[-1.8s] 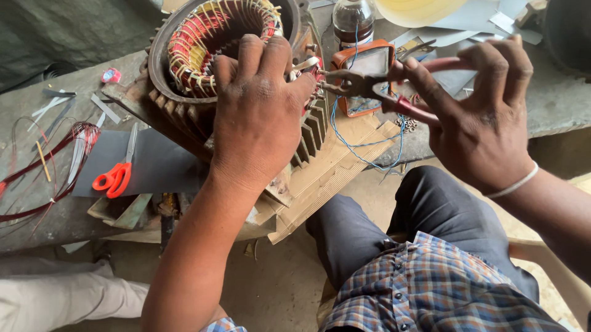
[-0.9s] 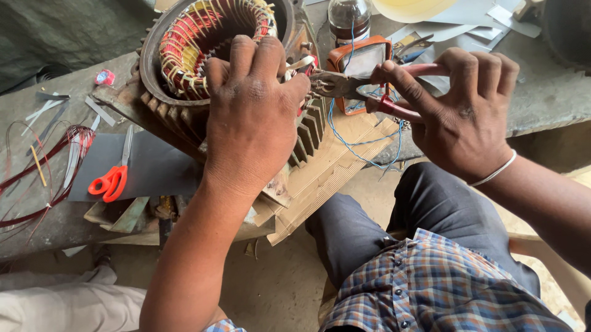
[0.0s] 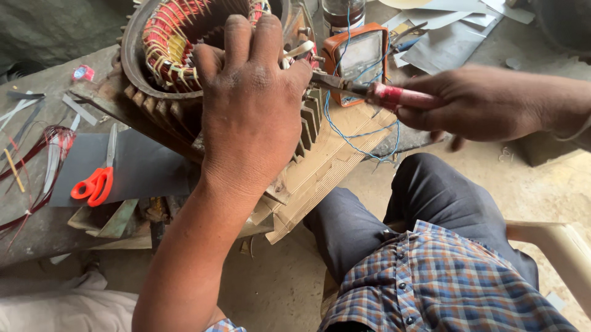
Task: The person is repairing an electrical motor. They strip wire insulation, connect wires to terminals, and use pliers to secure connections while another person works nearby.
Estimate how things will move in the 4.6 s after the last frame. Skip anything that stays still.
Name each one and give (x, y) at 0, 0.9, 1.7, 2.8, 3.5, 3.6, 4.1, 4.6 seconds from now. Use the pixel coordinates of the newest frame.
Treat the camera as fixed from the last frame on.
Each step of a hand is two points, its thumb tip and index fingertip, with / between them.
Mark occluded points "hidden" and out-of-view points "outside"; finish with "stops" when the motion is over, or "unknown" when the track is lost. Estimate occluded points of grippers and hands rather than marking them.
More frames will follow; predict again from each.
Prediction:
red-handled pliers: (374, 92) (378, 85) (376, 89) (383, 99) (374, 92) (375, 91) (481, 84) (477, 77)
left hand: (297, 78)/(301, 75) (296, 80)/(299, 72) (300, 90)/(295, 70) (269, 76)/(282, 49) (273, 84)/(293, 59) (276, 86)/(295, 65) (401, 242)/(424, 235) (343, 165)/(363, 143)
right hand: (400, 122)/(386, 98) (393, 113)/(384, 65) (384, 126)/(386, 63) (401, 134)/(413, 67) (397, 117)/(393, 64) (409, 119)/(395, 61) (482, 111)/(487, 78) (481, 109)/(499, 77)

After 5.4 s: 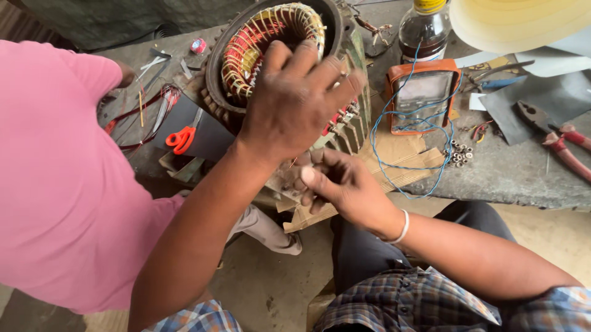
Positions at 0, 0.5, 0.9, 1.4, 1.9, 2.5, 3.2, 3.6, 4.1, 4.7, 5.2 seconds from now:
white-sleeved lead wire: (314, 132) (316, 132) (326, 128) (327, 122) (316, 100) (316, 118) (315, 109) (320, 107) (314, 118) (320, 107) (324, 99)
left hand: (342, 89)/(343, 82) (314, 130)/(314, 130) (324, 132)/(313, 121) (323, 120)/(311, 120) (319, 119)/(310, 118) (312, 115)/(317, 114) (314, 119)/(309, 94) (308, 125)/(312, 105) (316, 136)/(308, 97) (311, 132)/(310, 96) (321, 128)/(321, 111)
right hand: (305, 176)/(295, 167) (313, 167)/(310, 164) (345, 132)/(350, 127) (337, 127)/(349, 127) (300, 187)/(302, 177) (309, 157)/(303, 137) (331, 136)/(325, 121) (354, 110)/(351, 105) (340, 133)/(335, 120) (340, 133)/(330, 120) (345, 142)/(334, 121)

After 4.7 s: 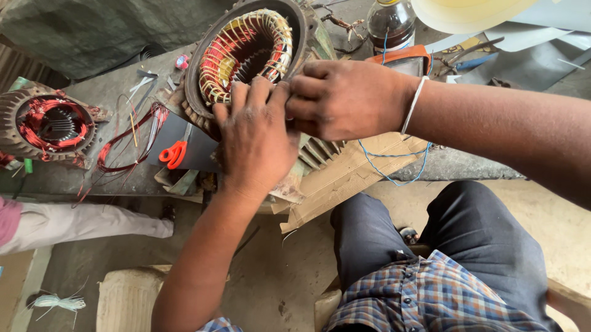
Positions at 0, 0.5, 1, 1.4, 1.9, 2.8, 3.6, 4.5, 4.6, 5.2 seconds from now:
red-handled pliers: (500, 83) (500, 83) (500, 83) (500, 83) (536, 102) (351, 167) (347, 157) (361, 161) (356, 166) (303, 172)
left hand: (291, 129)/(285, 95) (300, 125)/(297, 108) (296, 123)/(295, 112) (294, 126)/(308, 121) (299, 129)/(310, 116) (299, 126)/(296, 115) (293, 128)/(291, 125) (295, 117)/(302, 99) (292, 111)/(303, 97) (293, 111)/(303, 95)
right hand: (317, 127)/(307, 116) (325, 136)/(311, 117) (321, 148)/(308, 121) outside (537, 153)/(559, 111) (396, 187)/(359, 168) (389, 176)/(354, 170) (442, 206)/(411, 174) (436, 194)/(421, 170) (403, 183)/(411, 152)

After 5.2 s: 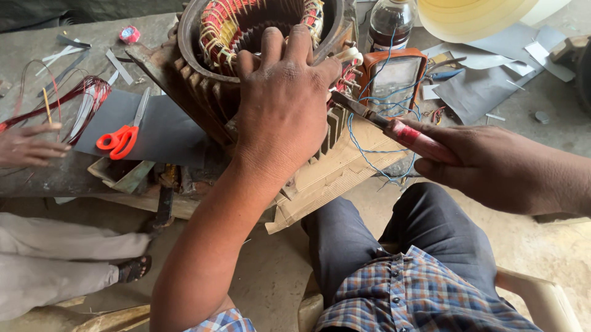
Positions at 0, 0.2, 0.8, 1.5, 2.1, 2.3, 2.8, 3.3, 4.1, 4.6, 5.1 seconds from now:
red-handled pliers: (397, 130) (398, 123) (395, 127) (385, 152) (377, 147) (388, 146) (377, 146) (379, 139) (502, 127) (497, 120) (497, 120)
white-sleeved lead wire: hidden hidden hidden hidden (315, 91) (316, 91) (325, 78) stops
left hand: (320, 85)/(334, 69) (316, 89)/(333, 70) (320, 86)/(334, 70) (320, 100)/(323, 77) (320, 102)/(317, 84) (321, 107)/(325, 77) (316, 66)/(311, 58) (287, 49)/(279, 49) (385, 235)/(379, 233) (368, 211)/(358, 222) (371, 212)/(360, 221)
right hand: (419, 169)/(416, 143) (421, 165)/(422, 145) (423, 166)/(417, 151) (434, 181)/(383, 169) (418, 154)/(363, 160) (436, 155)/(373, 160) (419, 159)/(365, 163) (413, 146)/(365, 163) (492, 157)/(506, 124) (434, 147)/(428, 136) (441, 142)/(441, 135)

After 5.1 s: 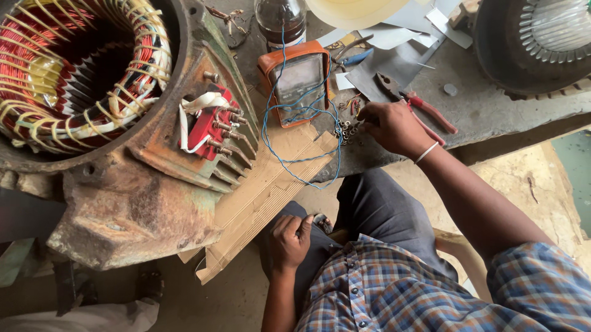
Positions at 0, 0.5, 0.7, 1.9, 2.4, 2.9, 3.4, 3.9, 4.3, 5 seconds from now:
small metal nut: hidden hidden (352, 128) (242, 95) (240, 94) (235, 93) (224, 103) hidden hidden hidden
left hand: (310, 215)/(302, 226) (309, 214)/(300, 226) (311, 215)/(302, 227) (312, 208)/(300, 221) (317, 208)/(304, 223) (319, 209)/(306, 223) (318, 234)/(306, 230) (242, 99)/(233, 96) (235, 117)/(226, 117) (227, 115)/(221, 105)
right hand: (364, 128)/(362, 120) (366, 128)/(361, 125) (364, 128)/(359, 126) (250, 105)/(247, 86) (248, 103)/(251, 88) (242, 97)/(252, 93) (236, 108)/(256, 97) (366, 85)/(368, 90) (351, 128)/(347, 121) (348, 136)/(346, 128)

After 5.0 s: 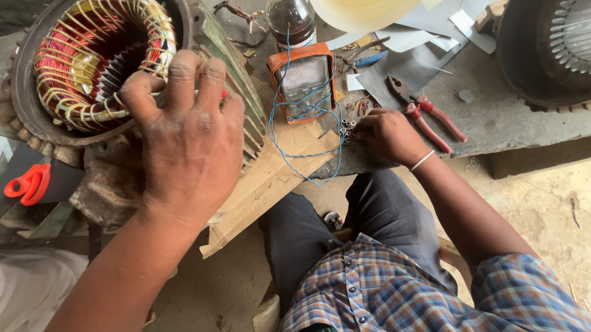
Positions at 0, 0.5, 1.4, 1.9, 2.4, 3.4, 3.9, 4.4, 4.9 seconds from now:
small metal nut: hidden hidden (357, 136) (232, 118) (220, 113) (236, 108) hidden hidden hidden
left hand: (222, 111)/(219, 102) (222, 96)/(221, 94) (135, 115)/(115, 101) (162, 106)/(141, 99) (162, 111)/(145, 104) (218, 137)/(212, 122) (222, 130)/(216, 117) (219, 128)/(225, 116) (221, 121)/(219, 115)
right hand: (357, 137)/(356, 130) (370, 133)/(372, 126) (353, 139)/(354, 133) (232, 118)/(239, 110) (230, 120)/(229, 104) (244, 98)/(251, 99) (382, 118)/(381, 114) (358, 125)/(351, 120) (353, 113)/(355, 109)

